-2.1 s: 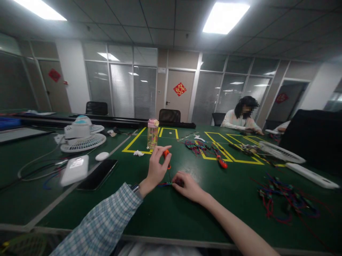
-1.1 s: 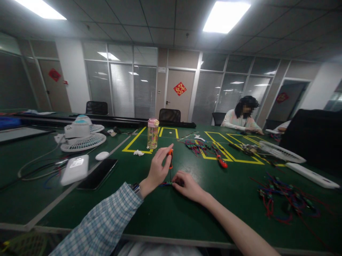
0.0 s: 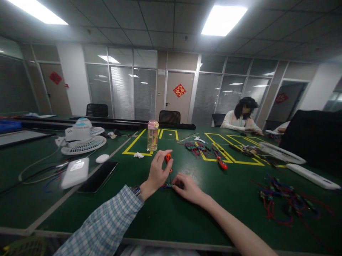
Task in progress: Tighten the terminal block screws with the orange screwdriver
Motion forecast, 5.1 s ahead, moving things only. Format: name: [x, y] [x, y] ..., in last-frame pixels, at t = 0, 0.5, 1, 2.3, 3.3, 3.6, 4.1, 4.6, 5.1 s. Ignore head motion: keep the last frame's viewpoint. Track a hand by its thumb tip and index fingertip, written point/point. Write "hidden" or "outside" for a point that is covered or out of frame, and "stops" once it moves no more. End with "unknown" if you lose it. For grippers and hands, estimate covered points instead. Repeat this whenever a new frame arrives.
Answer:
left hand: [170, 160]/[171, 152] [167, 159]/[171, 152] [166, 159]/[171, 149] [168, 158]/[171, 150] [166, 156]/[169, 151] [164, 155]/[170, 148] [165, 157]/[171, 149] stops

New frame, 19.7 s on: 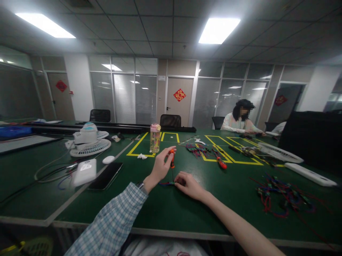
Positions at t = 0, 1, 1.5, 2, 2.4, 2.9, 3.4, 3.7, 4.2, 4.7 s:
left hand: [173, 154]/[176, 148] [170, 156]/[173, 147] [169, 158]/[174, 148] [170, 157]/[174, 148] [173, 159]/[175, 151] [174, 159]/[174, 152] [169, 156]/[168, 148] [171, 157]/[170, 150] stops

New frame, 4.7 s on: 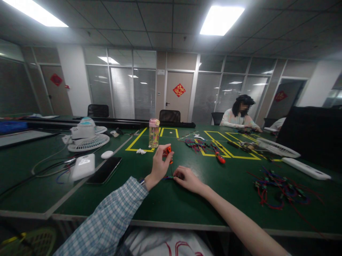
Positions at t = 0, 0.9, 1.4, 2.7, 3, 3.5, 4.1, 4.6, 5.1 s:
left hand: [172, 153]/[170, 146] [171, 151]/[174, 145] [175, 154]/[175, 149] [172, 152]/[174, 145] [168, 150]/[172, 144] [168, 149]/[171, 143] [173, 149]/[177, 147] [177, 150]/[182, 150] [176, 149]/[181, 149]
right hand: [176, 179]/[174, 179] [175, 179]/[174, 179] [178, 185]/[178, 183] [176, 183]/[176, 182] stops

